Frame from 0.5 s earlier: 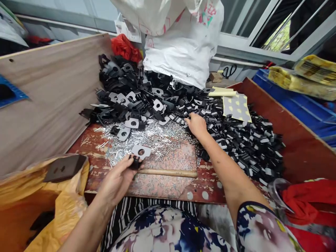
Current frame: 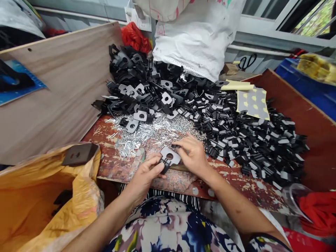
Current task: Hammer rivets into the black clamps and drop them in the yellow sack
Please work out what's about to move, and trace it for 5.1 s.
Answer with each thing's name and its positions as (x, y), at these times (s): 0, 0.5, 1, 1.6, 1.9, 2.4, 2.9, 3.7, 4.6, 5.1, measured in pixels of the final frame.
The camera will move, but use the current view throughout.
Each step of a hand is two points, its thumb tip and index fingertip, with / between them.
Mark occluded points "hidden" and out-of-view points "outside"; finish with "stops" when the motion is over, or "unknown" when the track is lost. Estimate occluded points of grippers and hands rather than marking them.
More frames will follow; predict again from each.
black clamp plate with round hole: (169, 158) (165, 159) (157, 156) (159, 162) (160, 162) (159, 165) (155, 164) (153, 166) (143, 166) (118, 183)
small black clamp lever: (175, 147) (165, 164) (155, 162) (157, 167) (160, 173) (152, 174) (148, 172) (147, 176) (138, 179) hidden
wooden-handled hammer with green head: (176, 167) (176, 167) (176, 167) (176, 167) (176, 167) (176, 167) (176, 167) (176, 167) (176, 167) (158, 166)
thin silver rivet: hidden hidden hidden hidden hidden hidden hidden (162, 161) (140, 174) hidden
left hand: (165, 164)/(166, 166) (166, 167)/(168, 171) (158, 167)/(159, 168) (158, 172)/(158, 173) (167, 178)/(164, 180) (162, 175)/(154, 185) (148, 168)/(149, 170) (146, 165)/(150, 169) (136, 170)/(140, 173) (115, 182)/(123, 179)
right hand: (181, 144)/(173, 144) (170, 162)/(160, 159) (182, 147)/(175, 146) (192, 139)/(192, 140) (182, 163)/(183, 160) (183, 153)/(180, 157) (179, 146)/(180, 151) (164, 160)/(167, 160) (145, 173)/(146, 179) (169, 168)/(173, 168)

